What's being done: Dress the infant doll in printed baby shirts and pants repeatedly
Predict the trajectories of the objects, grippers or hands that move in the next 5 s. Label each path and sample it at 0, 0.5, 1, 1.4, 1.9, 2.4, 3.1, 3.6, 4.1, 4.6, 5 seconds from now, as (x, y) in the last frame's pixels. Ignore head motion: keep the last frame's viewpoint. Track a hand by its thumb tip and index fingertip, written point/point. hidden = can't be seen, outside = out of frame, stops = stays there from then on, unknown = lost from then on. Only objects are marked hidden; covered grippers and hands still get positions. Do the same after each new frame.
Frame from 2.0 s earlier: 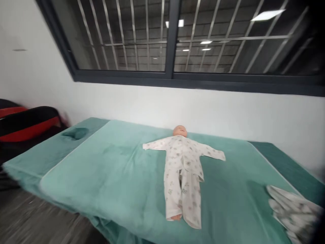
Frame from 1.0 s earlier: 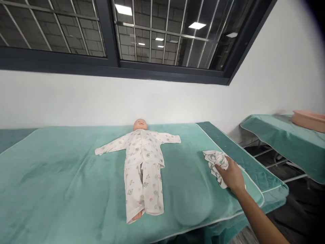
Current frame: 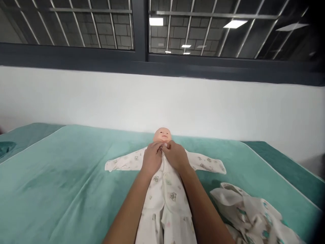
infant doll: (164, 163) (164, 163) (164, 163) (164, 163) (164, 163) (164, 163) (164, 163) (162, 158) (174, 167) (162, 163) (166, 161)
pastel-print baby shirt: (167, 182) (166, 184) (167, 185) (168, 190) (168, 183) (166, 167) (164, 167) (172, 163) (144, 176) (135, 179) (135, 179)
left hand: (160, 148)/(168, 144) (165, 151)/(171, 149) (166, 158)/(169, 159) (168, 170)/(170, 171) (168, 179)/(160, 179) (121, 163)/(127, 158) (134, 155)/(136, 152) (133, 153)/(136, 148) (127, 158)/(131, 148) (132, 158)/(136, 154) (133, 158)/(138, 151)
right hand: (165, 146)/(167, 151) (174, 149)/(173, 144) (172, 158)/(172, 158) (171, 174)/(176, 174) (172, 177)/(176, 181) unknown

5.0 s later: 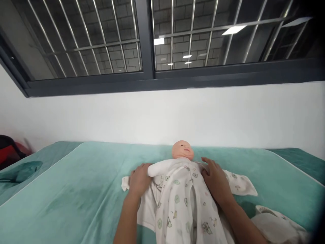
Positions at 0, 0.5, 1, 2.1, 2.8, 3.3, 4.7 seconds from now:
infant doll: (183, 178) (188, 181) (184, 174) (181, 184) stops
pastel-print baby shirt: (152, 200) (217, 190) (224, 195) (217, 204) stops
pastel-print baby pants: (187, 210) (187, 210) (187, 210) (188, 232) outside outside outside
left hand: (148, 175)/(153, 167) (200, 174)/(207, 174) (209, 177)/(209, 174) (180, 183)/(175, 176) outside/(167, 243) outside outside
right hand: (206, 172)/(203, 162) (213, 167)/(210, 163) (218, 169)/(213, 167) (182, 182)/(184, 176) outside outside outside

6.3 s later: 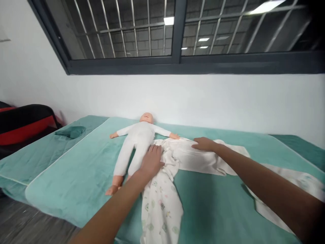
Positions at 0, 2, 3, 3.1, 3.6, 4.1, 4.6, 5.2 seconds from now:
pastel-print baby shirt: (199, 157) outside hidden hidden hidden hidden hidden hidden
pastel-print baby pants: (161, 197) outside hidden hidden hidden hidden hidden hidden
teal-print baby shirt: (282, 180) (282, 180) (282, 180) (282, 180) (285, 190) (250, 169) (262, 177) (233, 183)
teal-print baby pants: (307, 186) (307, 186) (307, 186) (307, 186) (312, 215) (251, 196) (275, 222) (298, 232)
left hand: (164, 158)/(163, 150) outside unknown

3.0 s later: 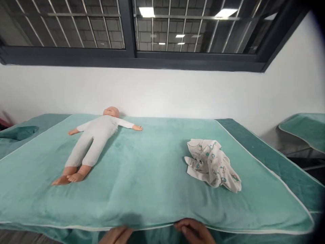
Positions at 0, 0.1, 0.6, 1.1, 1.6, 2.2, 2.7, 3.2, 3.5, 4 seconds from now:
teal-print baby shirt: (204, 157) (204, 157) (200, 156) (176, 145) (183, 150) (169, 158) (81, 157) (82, 162) (148, 180) (157, 140)
teal-print baby pants: (222, 172) (222, 172) (210, 168) (176, 164) (188, 178) (204, 182) (210, 172) (234, 165) stops

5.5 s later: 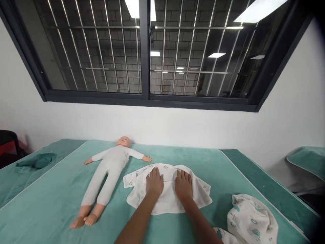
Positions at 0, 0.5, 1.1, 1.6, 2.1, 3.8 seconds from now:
infant doll: (114, 161) (114, 161) (113, 162) (135, 164) (178, 181) (182, 182)
teal-print baby shirt: (169, 188) (157, 189) (157, 189) (157, 189) (157, 189) (156, 197)
left hand: (161, 174)/(158, 167) (121, 168)/(123, 162) (104, 167)/(108, 168) (128, 169)/(129, 162) (176, 184)/(170, 176) (162, 168)/(163, 172)
right hand: (179, 178)/(178, 170) (156, 171)/(154, 166) (125, 152)/(128, 155) (143, 143)/(144, 148) (184, 157)/(183, 163) (158, 175)/(156, 171)

